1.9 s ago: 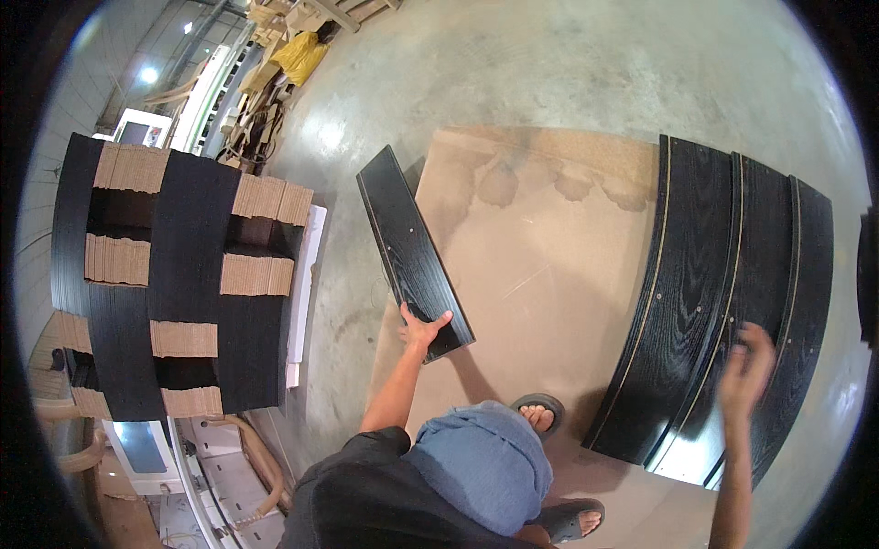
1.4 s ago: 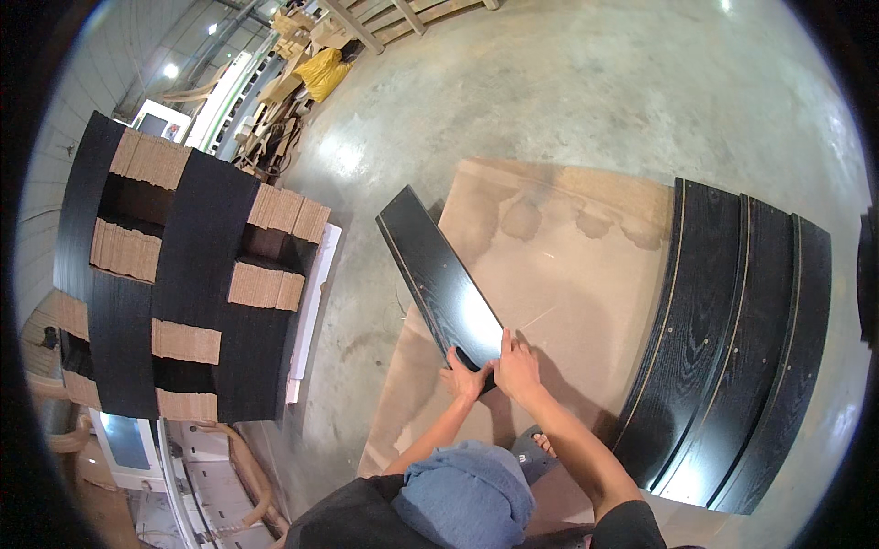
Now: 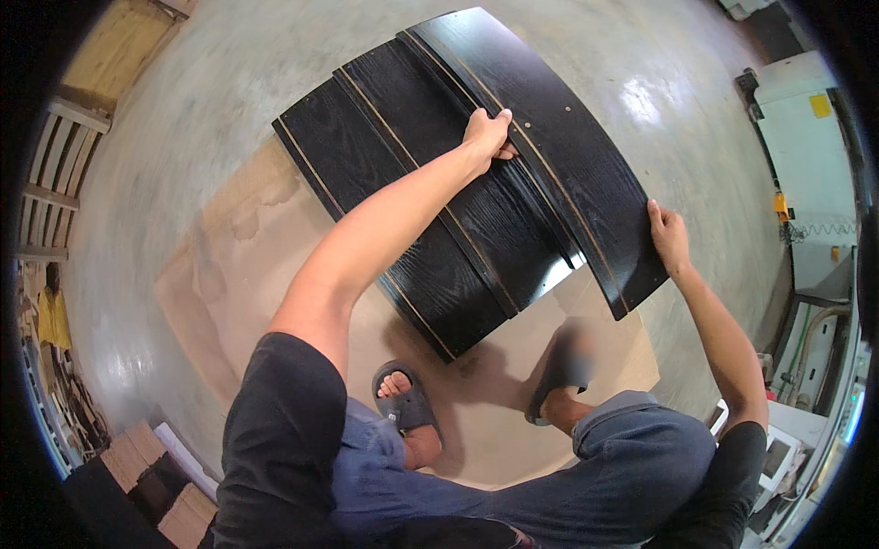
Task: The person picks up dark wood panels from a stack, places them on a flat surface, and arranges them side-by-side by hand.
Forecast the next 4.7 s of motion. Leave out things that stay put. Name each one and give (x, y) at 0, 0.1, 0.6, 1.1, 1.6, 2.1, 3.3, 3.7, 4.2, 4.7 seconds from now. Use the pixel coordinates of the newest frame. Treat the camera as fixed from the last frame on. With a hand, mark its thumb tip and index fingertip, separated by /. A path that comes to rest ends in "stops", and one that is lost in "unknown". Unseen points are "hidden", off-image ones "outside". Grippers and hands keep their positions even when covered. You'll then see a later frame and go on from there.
black wood-grain panel: (552, 140) (546, 143) (516, 133) (509, 134) (511, 127) (516, 133) (534, 160) (508, 123) stops
left hand: (507, 112)/(503, 123) (502, 117)/(496, 128) (473, 115)/(458, 132) (511, 185)/(499, 191) (511, 172)/(500, 177) (513, 171)/(502, 178) (519, 175)/(507, 182) (500, 182)/(500, 202) (377, 446)/(379, 447) (654, 479)/(642, 470)
right hand: (653, 200)/(655, 222) (644, 200)/(646, 220) (611, 202)/(616, 201) (599, 199)/(600, 178) (599, 193)/(599, 178) (602, 190)/(601, 179) (601, 190)/(602, 196) (654, 240)/(646, 243) (734, 432)/(724, 431) (803, 301)/(793, 307)

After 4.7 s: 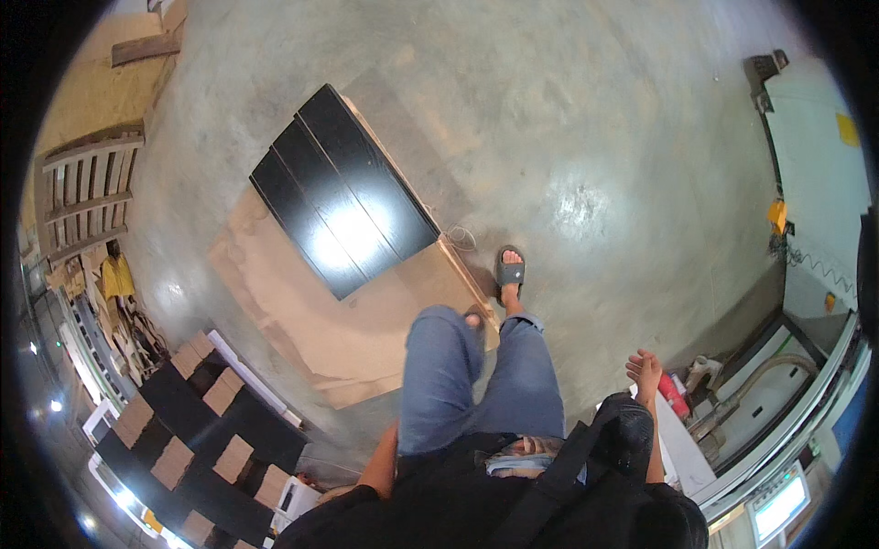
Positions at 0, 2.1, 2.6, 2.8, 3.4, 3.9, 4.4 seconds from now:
black wood-grain panel: (369, 167) (381, 164) (389, 163) (390, 169) (402, 188) (396, 178) (406, 188)
left hand: (412, 398)/(413, 390) (431, 245)/(444, 242) (463, 230)/(473, 209) (460, 223)/(467, 201) (459, 213)/(457, 191) (464, 214)/(465, 191) (446, 202)/(446, 191)
right hand: (645, 351)/(637, 349) (325, 88)/(338, 75) (304, 179)/(297, 176) (325, 244)/(317, 247) (332, 258)/(321, 265) (331, 258)/(321, 265) (325, 253)/(317, 259)

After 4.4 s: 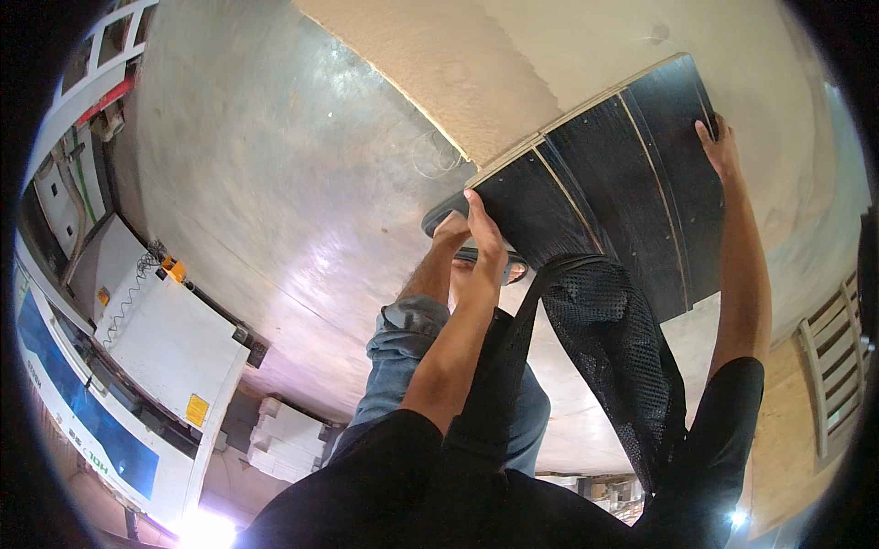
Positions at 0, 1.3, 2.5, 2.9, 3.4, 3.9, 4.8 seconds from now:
black wood-grain panel: (543, 226) (558, 236) (555, 241) (569, 253) (564, 252) (568, 248) (564, 239)
left hand: (484, 195)/(488, 194) (468, 188)/(480, 191) (462, 188)/(467, 192) (462, 183)/(483, 176) (447, 161)/(466, 161) (480, 136)/(463, 124) (485, 142)/(477, 132)
right hand: (696, 122)/(709, 110) (700, 119)/(710, 109) (633, 140)/(642, 124) (595, 232)/(599, 221) (585, 225)/(596, 213) (624, 322)/(631, 331) (608, 322)/(606, 321)

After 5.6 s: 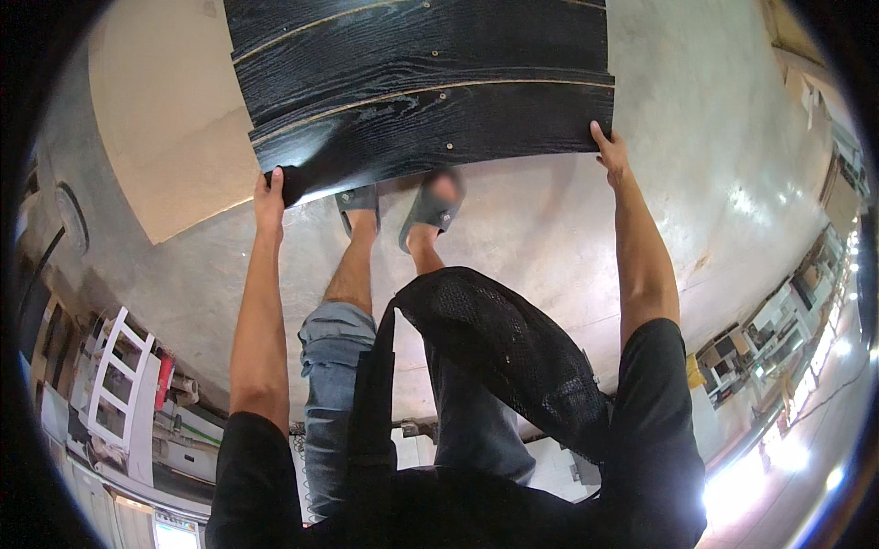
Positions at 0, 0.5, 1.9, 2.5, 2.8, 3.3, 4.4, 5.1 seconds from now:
left hand: (277, 166)/(278, 163) (277, 196)/(300, 190) (282, 193)/(300, 185) (278, 191)/(297, 184) (272, 210)/(292, 208) (267, 373)/(276, 354) unknown
right hand: (593, 124)/(600, 131) (547, 150)/(527, 154) (543, 133)/(520, 128) (539, 135)/(516, 127) (543, 161)/(523, 167) (524, 380)/(518, 364) (416, 485)/(420, 469) (294, 444)/(303, 433)

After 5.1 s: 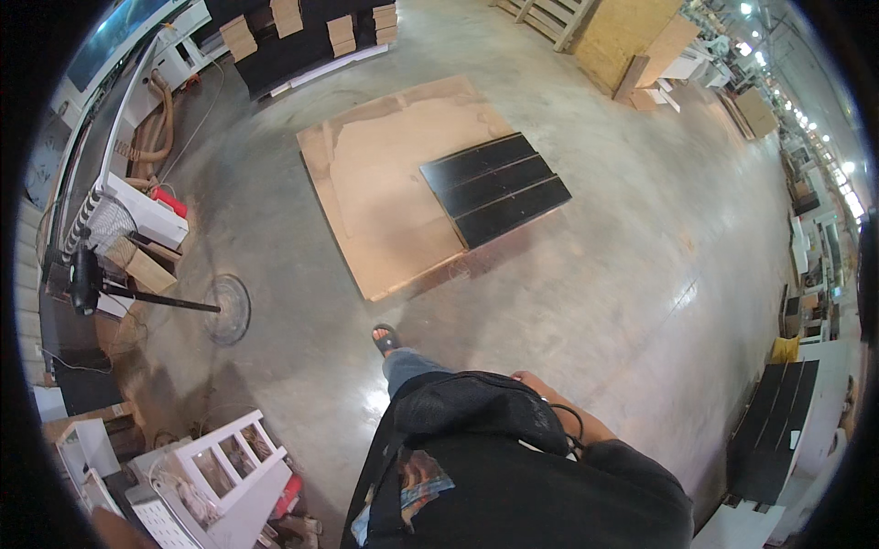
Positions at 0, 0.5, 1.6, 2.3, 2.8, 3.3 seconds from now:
left hand: outside (51, 395)/(58, 372) (88, 100)/(98, 94) (137, 72)/(142, 70) (152, 48)/(162, 43) (158, 53)/(159, 53)
right hand: (508, 379)/(510, 383) (323, 246)/(321, 253) (199, 86)/(200, 99) (233, 80)/(237, 83) (221, 73)/(225, 77) (199, 53)/(202, 54)

